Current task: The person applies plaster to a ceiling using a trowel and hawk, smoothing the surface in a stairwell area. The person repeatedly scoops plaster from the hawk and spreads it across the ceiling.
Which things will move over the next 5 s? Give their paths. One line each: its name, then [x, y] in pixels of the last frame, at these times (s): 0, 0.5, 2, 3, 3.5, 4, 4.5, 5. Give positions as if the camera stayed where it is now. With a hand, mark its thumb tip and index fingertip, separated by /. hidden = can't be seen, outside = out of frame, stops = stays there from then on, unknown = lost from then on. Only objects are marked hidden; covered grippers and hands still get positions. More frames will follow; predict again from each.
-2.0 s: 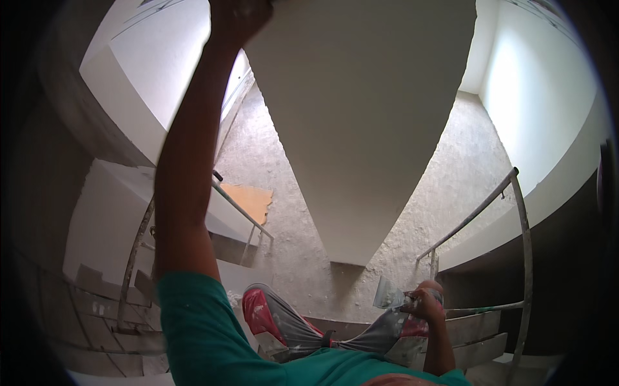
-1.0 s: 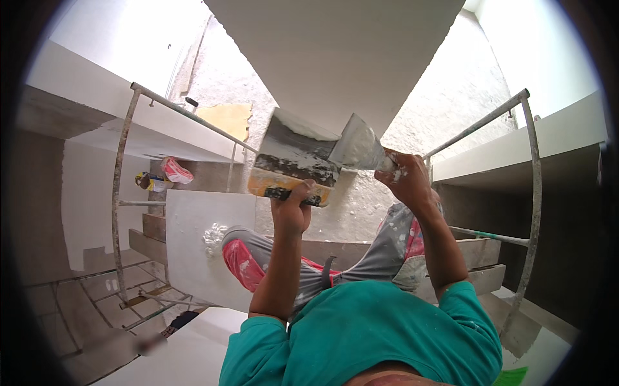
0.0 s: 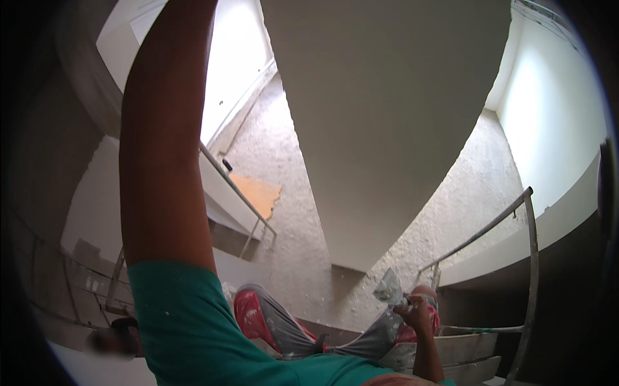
wide plastering blade with orange handle: [296, 99] [300, 81] hidden [333, 165] [351, 84] outside [329, 214] [356, 285]
metal putty knife: [392, 291] [398, 292] [403, 273] [408, 287] [411, 293] [415, 290] [420, 278] [376, 257]
left hand: outside [281, 88]/[294, 53] outside [328, 179]/[340, 157] unknown
right hand: [395, 310]/[405, 297] [400, 310]/[411, 296] [408, 291]/[415, 284] [411, 305]/[419, 294] [412, 314]/[421, 304] [415, 312]/[424, 302] [423, 298]/[433, 281] [378, 282]/[382, 268]

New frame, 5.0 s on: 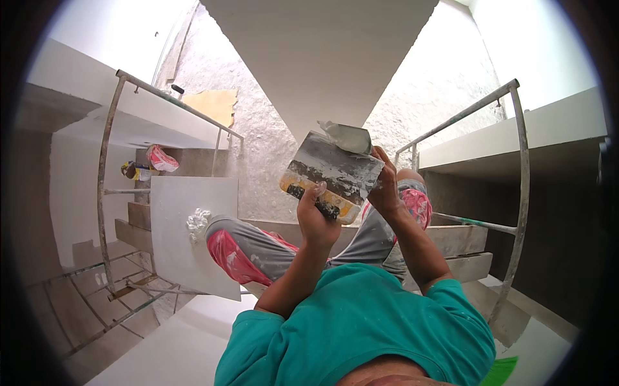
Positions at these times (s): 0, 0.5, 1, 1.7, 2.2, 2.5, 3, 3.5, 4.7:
wide plastering blade with orange handle: [331, 177] [298, 161] [322, 173] [319, 164] [277, 103] hidden hidden hidden hidden
metal putty knife: [350, 139] [378, 166] [361, 151] [370, 163] [397, 149] [397, 185] stops
left hand: [320, 186]/[322, 169] [281, 186]/[281, 165] [334, 189]/[329, 158] [312, 185]/[335, 174] [271, 137]/[258, 100] unknown
right hand: [358, 170]/[359, 151] [383, 167]/[371, 144] [383, 170]/[381, 145] [397, 171]/[377, 147] [407, 167]/[411, 145] [402, 204]/[409, 187] [410, 212]/[420, 195] [406, 214]/[416, 200] [404, 207]/[412, 195]

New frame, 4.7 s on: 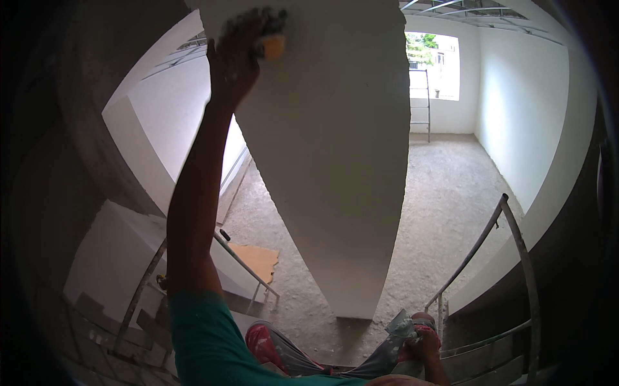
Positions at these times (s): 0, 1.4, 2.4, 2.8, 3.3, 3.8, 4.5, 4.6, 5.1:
wide plastering blade with orange handle: [259, 33] [282, 92] [325, 153] [318, 150] [328, 169] [336, 184] [325, 177] [324, 176] [316, 171]
left hand: [247, 54]/[263, 21] [276, 112]/[289, 77] [320, 171]/[335, 140] [313, 169]/[329, 138] outside [332, 197]/[345, 173] [249, 18]/outside [245, 12]/outside [314, 185]/[324, 158]

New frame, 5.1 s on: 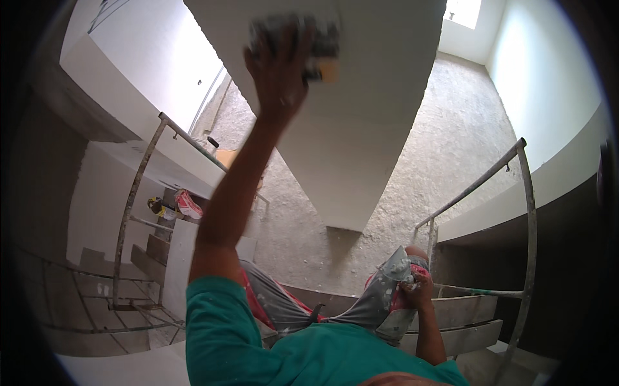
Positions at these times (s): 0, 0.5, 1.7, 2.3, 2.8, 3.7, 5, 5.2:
wide plastering blade with orange handle: [298, 48] [291, 116] [288, 148] [302, 214] [304, 217] [247, 244] hidden hidden
metal putty knife: [399, 268] [399, 269] [403, 255] [357, 207] [368, 182] [437, 248] [463, 344] [475, 326]
left hand: [295, 69]/[309, 30] [286, 132]/[298, 103] [285, 161]/[289, 139] [308, 237]/[303, 224] [297, 232]/[304, 213] [247, 272]/[246, 261] unknown
right hand: [401, 285]/[411, 270] [401, 287]/[411, 270] [405, 275]/[413, 258] [369, 232]/[375, 209] [375, 209]/[380, 186] [442, 298]/[460, 253] [456, 383]/[476, 351] [474, 357]/[485, 335]

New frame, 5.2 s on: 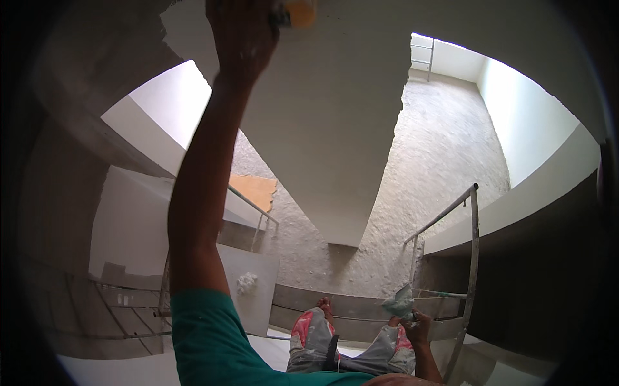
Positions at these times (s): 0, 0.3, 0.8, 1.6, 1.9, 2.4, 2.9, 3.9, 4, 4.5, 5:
wide plastering blade with orange handle: [288, 8] [293, 35] [298, 72] [313, 64] [319, 60] [242, 49] [256, 50] hidden hidden [318, 121] [280, 148]
metal putty knife: [400, 305] [416, 300] [416, 295] [414, 296] [417, 293] [414, 295] [408, 297] [411, 297] [414, 299] [418, 300] [412, 299]
left hand: [260, 17]/outside outside [293, 97]/[307, 59] outside [315, 86]/[330, 46] [247, 76]/[249, 34] [235, 53]/[240, 12] [283, 30]/outside [281, 20]/outside [319, 142]/[326, 112] [283, 166]/[283, 137]
right hand: [401, 321]/[406, 311] [416, 315]/[421, 307] [418, 311]/[423, 305] [415, 312]/[420, 301] [420, 310]/[424, 303] [415, 312]/[419, 303] [412, 312]/[415, 302] [415, 313]/[420, 306] [417, 315]/[421, 304] [420, 316]/[424, 305] [414, 313]/[417, 303]

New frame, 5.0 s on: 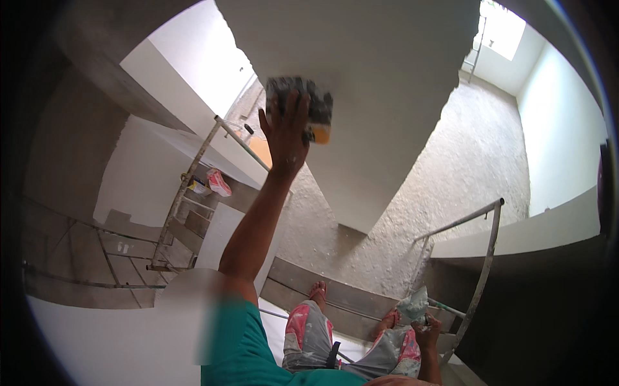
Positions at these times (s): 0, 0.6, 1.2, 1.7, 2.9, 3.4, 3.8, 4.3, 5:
wide plastering blade with orange handle: [301, 108] [309, 113] [316, 117] [277, 307] [251, 332] [266, 263] outside hidden [389, 9]
metal putty knife: [415, 307] [411, 305] [415, 308] [413, 302] [390, 309] [402, 301] [424, 317] [436, 332] [457, 331]
left hand: [301, 131]/[306, 95] outside [314, 134]/[322, 109] [273, 318]/[271, 311] [250, 339]/[247, 335] [265, 281]/[264, 268] outside unknown
right hand: [414, 323]/[419, 313] [409, 323]/[416, 313] [412, 325]/[419, 314] [411, 325]/[423, 311] [389, 336]/[405, 315] [404, 329]/[418, 306] [415, 344]/[428, 329] [427, 354]/[434, 352] [447, 354]/[455, 346]

